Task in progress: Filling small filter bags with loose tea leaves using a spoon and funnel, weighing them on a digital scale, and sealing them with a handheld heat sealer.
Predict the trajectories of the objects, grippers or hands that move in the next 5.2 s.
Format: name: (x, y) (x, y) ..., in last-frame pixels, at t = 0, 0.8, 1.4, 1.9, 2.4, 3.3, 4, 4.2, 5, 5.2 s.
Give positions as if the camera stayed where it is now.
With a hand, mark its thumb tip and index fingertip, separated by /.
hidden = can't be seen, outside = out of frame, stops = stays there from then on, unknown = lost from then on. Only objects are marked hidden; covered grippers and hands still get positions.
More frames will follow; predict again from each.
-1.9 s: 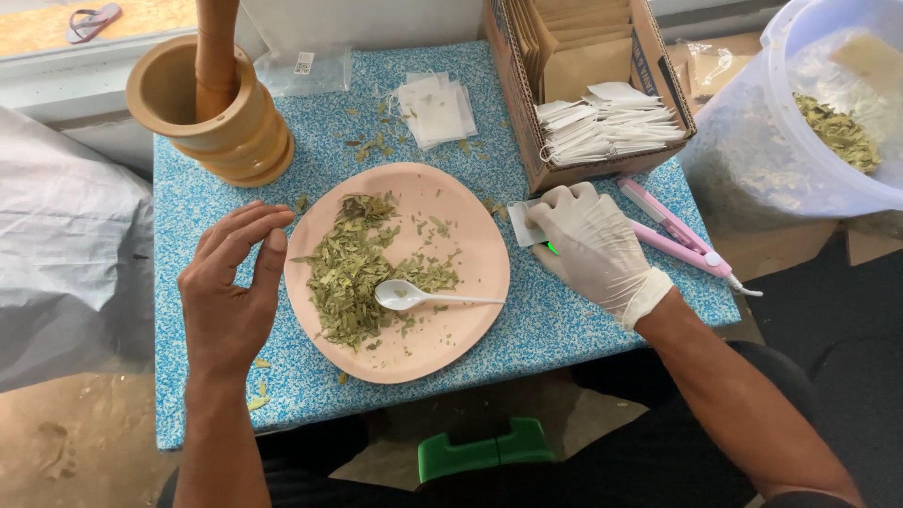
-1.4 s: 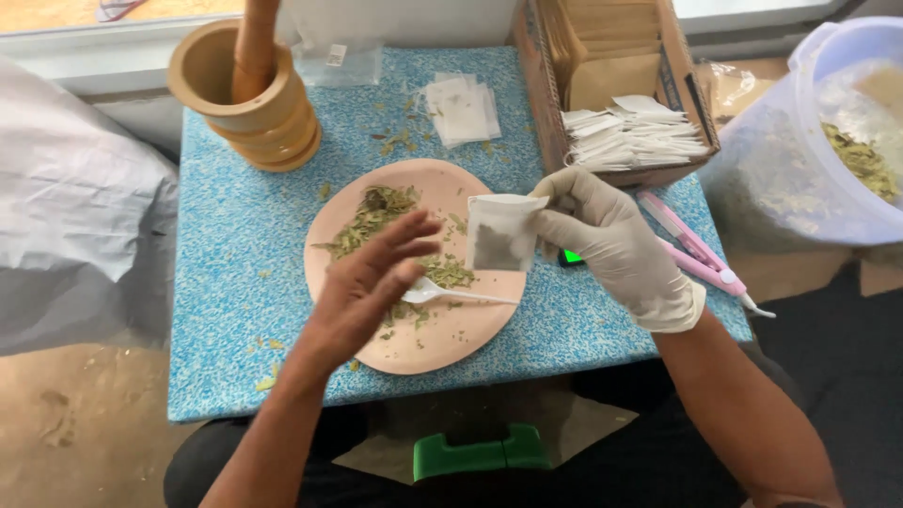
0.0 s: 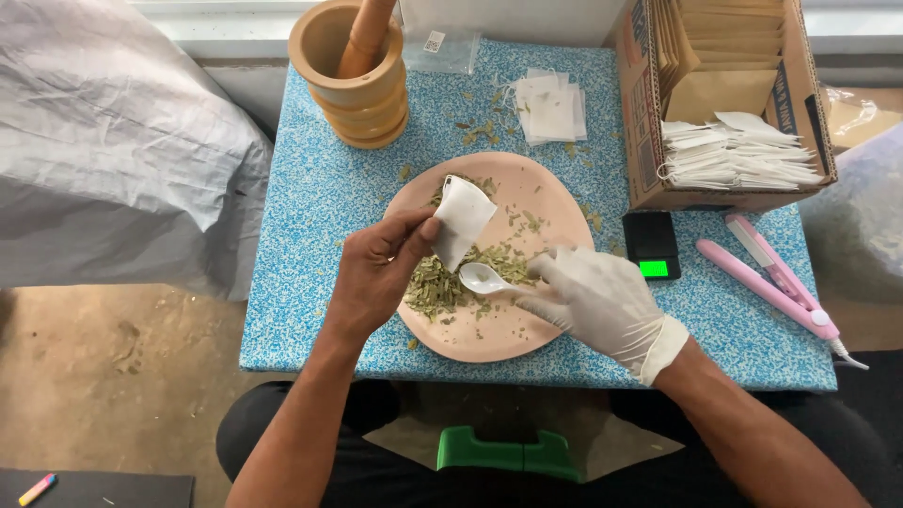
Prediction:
white filter bag with tea leaves: (460, 220) (432, 231) (440, 235) (434, 232) (446, 239) (490, 258) (478, 242) (444, 222) (433, 216) (459, 234)
white plastic spoon: (497, 284) (547, 266) (515, 249) (506, 253) (523, 242) (540, 255) (532, 217) (539, 206) (522, 232) (546, 228)
left hand: (433, 226)/(445, 209) (411, 217)/(435, 193) (420, 223)/(433, 195) (403, 215)/(436, 211) (445, 253)/(443, 221) (481, 261)/(491, 241) (466, 244)/(465, 239) (436, 222)/(432, 216) (426, 217)/(418, 206) (449, 231)/(444, 220)
right hand: (518, 300)/(540, 277) (576, 248)/(584, 256) (548, 244)/(547, 244) (536, 246)/(538, 252) (559, 239)/(551, 236) (574, 248)/(558, 236) (587, 219)/(579, 218) (577, 206)/(569, 212) (560, 228)/(548, 229) (592, 222)/(581, 224)

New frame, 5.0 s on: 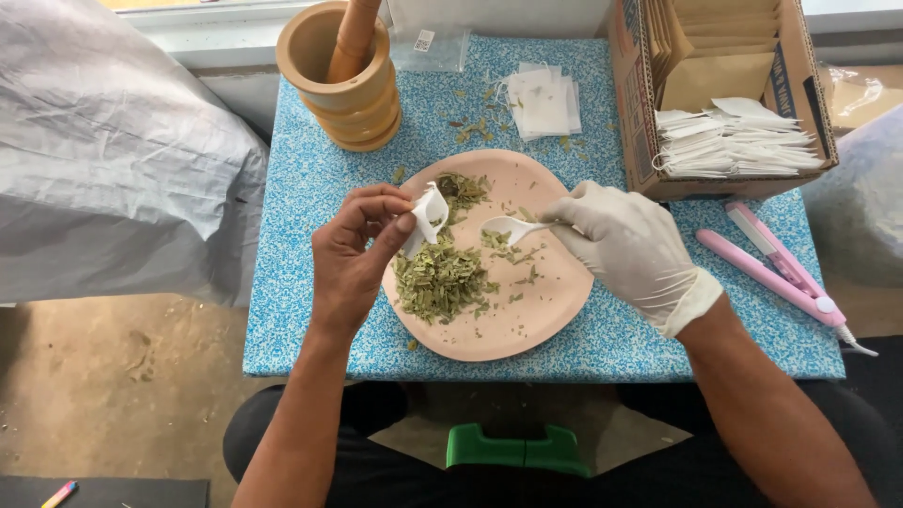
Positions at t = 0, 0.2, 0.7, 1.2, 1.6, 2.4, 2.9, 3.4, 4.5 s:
white filter bag with tea leaves: (426, 217) (453, 234) (499, 259) (498, 247) (485, 230) (466, 228) (514, 230) (518, 225) (650, 229)
white plastic spoon: (518, 229) (541, 224) (555, 237) (549, 220) (578, 189) (500, 279) (552, 289) stops
left hand: (418, 219)/(411, 208) (442, 231)/(437, 221) (487, 257)/(488, 250) (486, 253)/(487, 247) (470, 239)/(469, 230) (448, 231)/(452, 220) (496, 255)/(491, 234) (487, 245)/(484, 215) (369, 194)/(358, 157)
right hand: (556, 223)/(544, 224) (588, 216)/(576, 218) (592, 235)/(578, 221) (597, 213)/(593, 212) (618, 193)/(614, 188) (520, 284)/(522, 249) (519, 248)/(530, 240) (537, 242)/(541, 231) (678, 241)/(684, 212)

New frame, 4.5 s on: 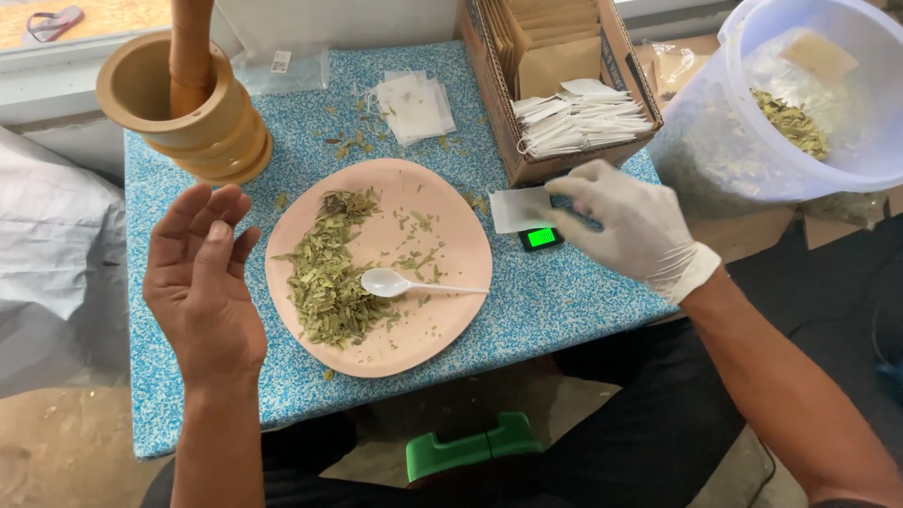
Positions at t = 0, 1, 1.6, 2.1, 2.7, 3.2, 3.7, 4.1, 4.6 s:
white filter bag with tea leaves: (521, 210) (529, 205) (513, 207) (471, 250) (434, 263) (411, 252) (389, 247) (403, 249) (394, 248)
pink handheld heat sealer: (637, 225) (637, 225) (637, 225) (637, 225) (637, 225) (637, 225) (631, 214) (570, 233) (425, 238)
left hand: (224, 229)/(202, 193) (282, 223)/(283, 203) (267, 229)/(277, 206) (424, 283)/(422, 229) (410, 265)/(418, 239) (397, 260)/(402, 242) (377, 255)/(379, 229) (373, 252)/(401, 249) (346, 242)/(392, 247)
right hand: (547, 216)/(548, 188) (561, 175)/(538, 166) (506, 231)/(511, 214) (490, 215)/(489, 212) (432, 248)/(433, 242) (508, 198)/(502, 166) (623, 239)/(643, 210) (567, 251)/(559, 228) (435, 264)/(422, 213)

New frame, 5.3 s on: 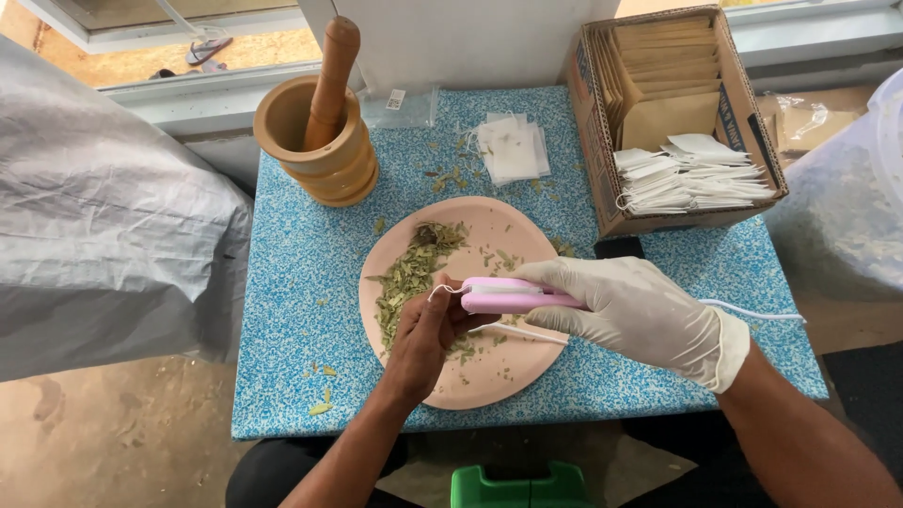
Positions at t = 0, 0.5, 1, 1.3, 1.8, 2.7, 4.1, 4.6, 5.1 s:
white filter bag with tea leaves: (494, 306) (490, 314) (503, 306) (499, 313) (490, 326) (495, 307) (494, 311) (493, 306) hidden
pink handheld heat sealer: (531, 295) (527, 292) (543, 286) (552, 292) (527, 311) (528, 288) stops
left hand: (437, 283)/(482, 293) (430, 276)/(483, 285) (475, 305)/(481, 272) (464, 287)/(476, 281) (421, 259)/(472, 266) (483, 297)/(488, 290) (484, 298)/(489, 288) (481, 298)/(484, 288) (448, 281)/(454, 259)
right hand: (520, 316)/(507, 272) (523, 310)/(504, 267) (538, 296)/(521, 254) (538, 305)/(517, 259) (516, 322)/(499, 286) (510, 303)/(499, 274) (509, 307)/(499, 272) (512, 307)/(504, 268) (520, 299)/(510, 260)

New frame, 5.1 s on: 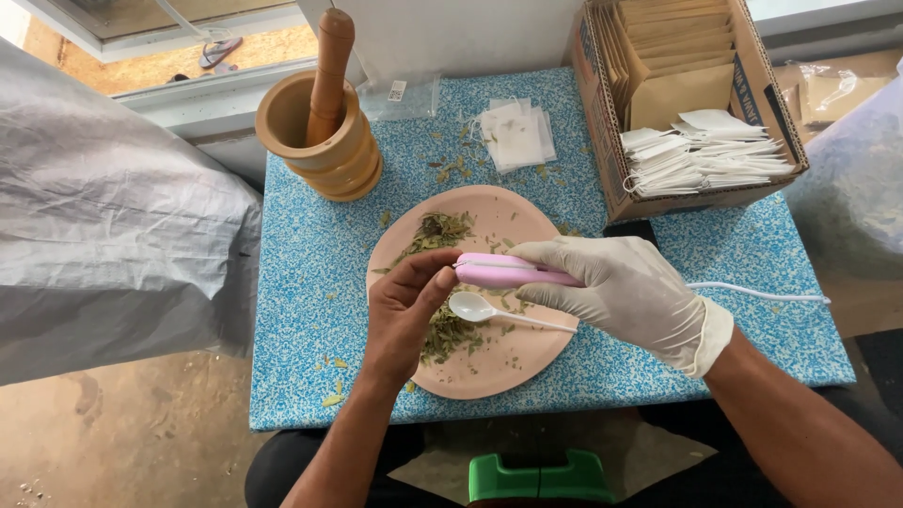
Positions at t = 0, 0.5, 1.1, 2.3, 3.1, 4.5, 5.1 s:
white filter bag with tea leaves: hidden hidden hidden hidden hidden (505, 290) (462, 256)
pink handheld heat sealer: (523, 272) (520, 287) (514, 304) (505, 283) (505, 281) (550, 289) (739, 267)
left hand: (449, 273)/(455, 250) (435, 268)/(441, 250) (459, 281)/(475, 264) (476, 305)/(475, 260) (475, 305)/(475, 256) (497, 303)/(502, 302) (458, 271)/(472, 255)
right hand: (522, 289)/(512, 249) (517, 309)/(505, 268) (511, 324)/(495, 284) (512, 297)/(496, 255) (510, 289)/(494, 250) (545, 310)/(540, 254) (730, 287)/(737, 247)

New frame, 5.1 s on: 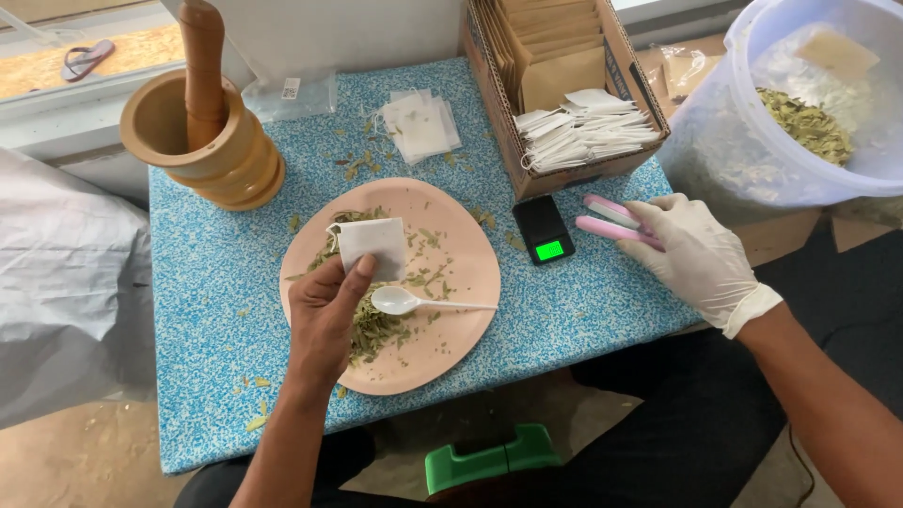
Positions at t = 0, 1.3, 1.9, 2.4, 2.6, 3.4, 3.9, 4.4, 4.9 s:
white filter bag with tea leaves: (372, 250) (404, 294) (409, 279) (584, 50) (588, 91) (581, 112) (572, 103) stops
empty white filter bag: (419, 127) (419, 127) (419, 127) (419, 127) (419, 127) (419, 127) (419, 127) (412, 126) (402, 119)
left hand: (369, 265)/(383, 248) (411, 314)/(414, 307) (408, 292)/(420, 266) (375, 274)/(388, 252) (374, 272)/(386, 251) (296, 249)/(323, 237) (296, 243)/(307, 227) (303, 251)/(311, 235) (303, 251)/(311, 230)
right hand: (624, 247)/(625, 210) (399, 301)/(384, 277) (432, 254)/(414, 252) (601, 29)/(608, 25) (596, 72)/(609, 73) (568, 93)/(600, 122) (548, 56)/(552, 49) (437, 148)/(435, 134) (425, 107)/(425, 104)

